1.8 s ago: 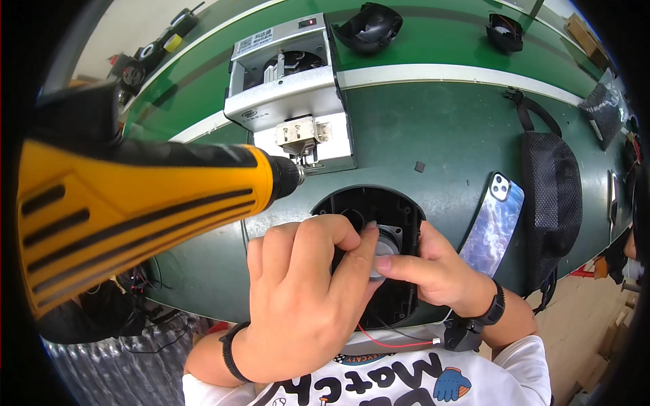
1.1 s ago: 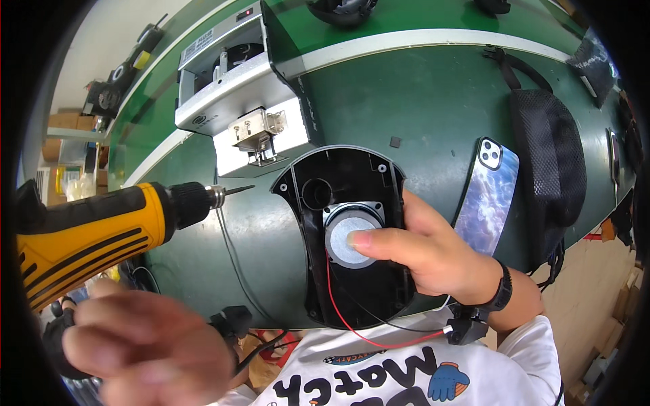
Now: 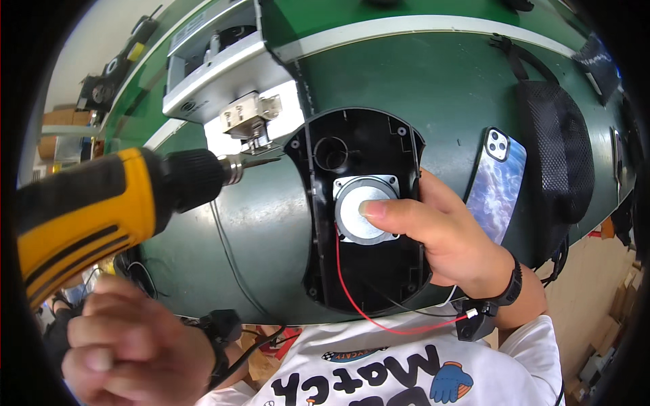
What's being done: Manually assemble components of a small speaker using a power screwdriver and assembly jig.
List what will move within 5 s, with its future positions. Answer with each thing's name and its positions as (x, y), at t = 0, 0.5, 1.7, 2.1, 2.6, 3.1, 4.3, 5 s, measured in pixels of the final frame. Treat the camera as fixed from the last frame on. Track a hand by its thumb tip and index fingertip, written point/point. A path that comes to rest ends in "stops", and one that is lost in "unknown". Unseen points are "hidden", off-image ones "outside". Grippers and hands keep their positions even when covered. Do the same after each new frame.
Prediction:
yellow power screwdriver: (102, 213) (102, 213) (102, 213) (102, 213) (102, 213) (92, 188) (153, 273) (150, 229)
black housing with speaker: (357, 210) (385, 191) (385, 201) (377, 202) (383, 191) (389, 165) (368, 179) (364, 179)
right hand: (381, 207)/(348, 165) (401, 200)/(366, 145) (385, 220)/(372, 143) (380, 217)/(364, 146) (399, 198)/(368, 139) (390, 174)/(388, 113) (369, 170)/(364, 145) (369, 168)/(363, 147)

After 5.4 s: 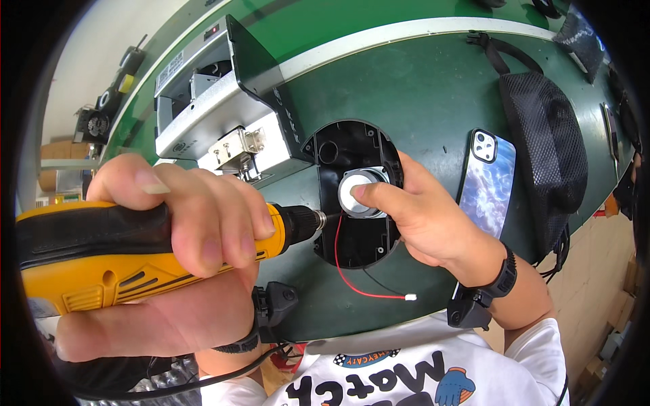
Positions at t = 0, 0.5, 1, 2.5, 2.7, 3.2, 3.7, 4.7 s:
yellow power screwdriver: (152, 249) (145, 244) (149, 241) (64, 229) (79, 306) (101, 215) (122, 187) (59, 256)
black housing with speaker: (354, 193) (357, 191) (357, 189) (342, 209) (332, 213) (345, 210) (349, 202) (338, 29)
left hand: (59, 349)/(146, 161) (65, 336)/(136, 160) (76, 360)/(158, 172) unknown
right hand: (355, 188)/(349, 165) (358, 188)/(347, 160) (361, 189)/(350, 161) (355, 207)/(346, 164) (343, 206)/(336, 167) (347, 205)/(340, 166) (351, 204)/(339, 164) (342, 33)/(343, 35)

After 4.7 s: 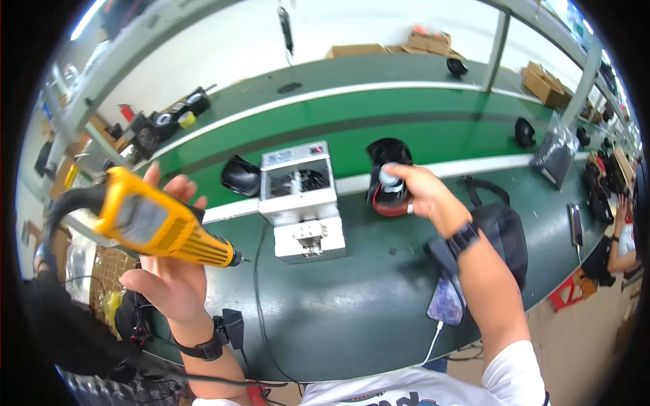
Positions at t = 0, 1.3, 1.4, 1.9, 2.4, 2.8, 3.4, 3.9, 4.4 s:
yellow power screwdriver: (168, 225) (149, 287) (149, 287) (149, 287) (149, 287) (149, 287) (149, 287) (188, 249) (191, 236)
black housing with speaker: (389, 177) (446, 150) stops
black housing with speaker: hidden (319, 313) (323, 313) (360, 304) (371, 304) (367, 305) (360, 298) (374, 283) (376, 281)
left hand: (111, 280)/(146, 180) (325, 314)/(277, 268) (309, 341)/(269, 261) (349, 334)/(350, 296) (353, 324)/(365, 290) (355, 325)/(364, 289) (263, 372)/(226, 326) (180, 284)/(251, 211) (371, 312)/(370, 295)
right hand: (384, 171)/(381, 169) (327, 316)/(317, 281) (325, 318)/(325, 284) (358, 308)/(356, 270) (367, 308)/(361, 269) (363, 306)/(355, 274) (363, 297)/(356, 271) (379, 281)/(363, 256) (372, 284)/(374, 253)

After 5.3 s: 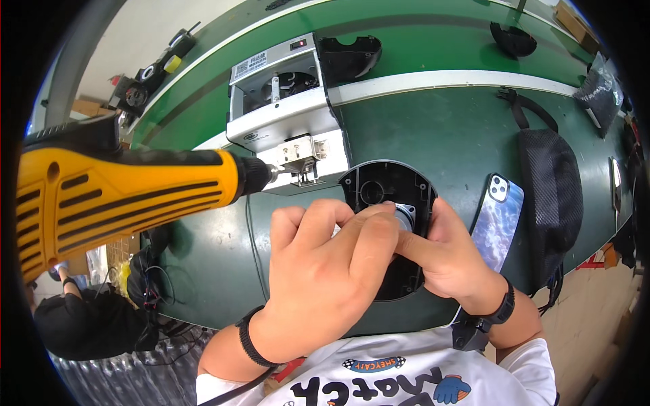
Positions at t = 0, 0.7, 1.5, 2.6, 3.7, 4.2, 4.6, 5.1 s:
yellow power screwdriver: (132, 198) (132, 198) (178, 105) (209, 200) (215, 138) (215, 145) (226, 118) (229, 126)
black housing with speaker: (389, 229) (401, 212) (397, 206) (388, 208) stops
left hand: (371, 260)/(385, 219) (90, 348)/(53, 263) (103, 88)/(236, 57) (93, 338)/(355, 131) (114, 186)/(298, 98) (112, 188)/(281, 96) (117, 156)/(298, 86) (129, 136)/(291, 99)
right hand: (384, 235)/(378, 191) (400, 211)/(390, 172) (394, 204)/(389, 174) (386, 202)/(381, 179) (389, 206)/(382, 179) stops

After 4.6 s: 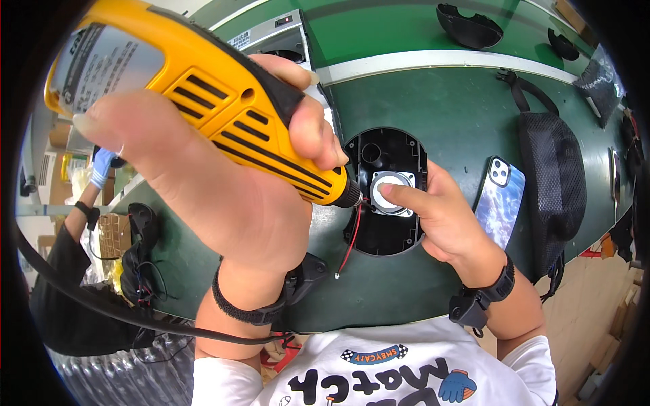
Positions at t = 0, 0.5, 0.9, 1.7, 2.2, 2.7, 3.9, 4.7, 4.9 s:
yellow power screwdriver: (203, 101) (206, 110) (208, 112) (225, 113) (220, 109) (244, 81) (203, 145) (210, 151) (199, 206)
left hand: (83, 152)/(276, 58) (92, 128)/(269, 73) (99, 122)/(266, 71) (102, 109)/(275, 63) (110, 100)/(270, 60) (160, 34)/(292, 43) (77, 233)/(292, 78) (85, 255)/(302, 104) (129, 331)/(283, 148)

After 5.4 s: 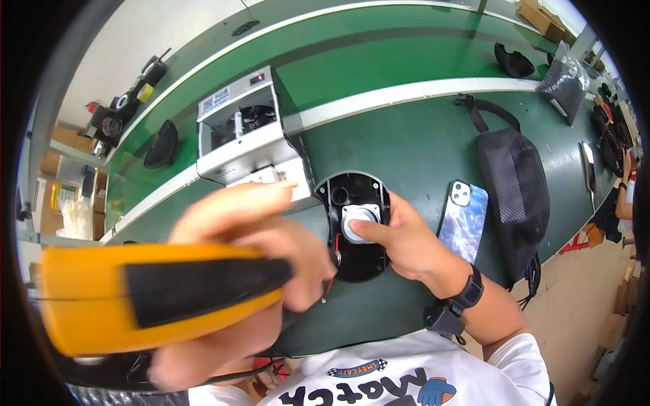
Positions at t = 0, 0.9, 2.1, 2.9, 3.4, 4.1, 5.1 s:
yellow power screwdriver: (173, 289) (116, 206) (239, 146) (155, 173) stops
black housing with speaker: (355, 225) (352, 230) (368, 230) (393, 86) (413, 62) (425, 46) (425, 46)
black housing with speaker: hidden hidden hidden hidden hidden (309, 283) (358, 272)
right hand: (349, 224)/(347, 198) (354, 227)/(354, 199) (356, 222)/(355, 195) (404, 85)/(391, 84) (424, 47)/(434, 57) (303, 304)/(304, 241) (363, 281)/(362, 222)

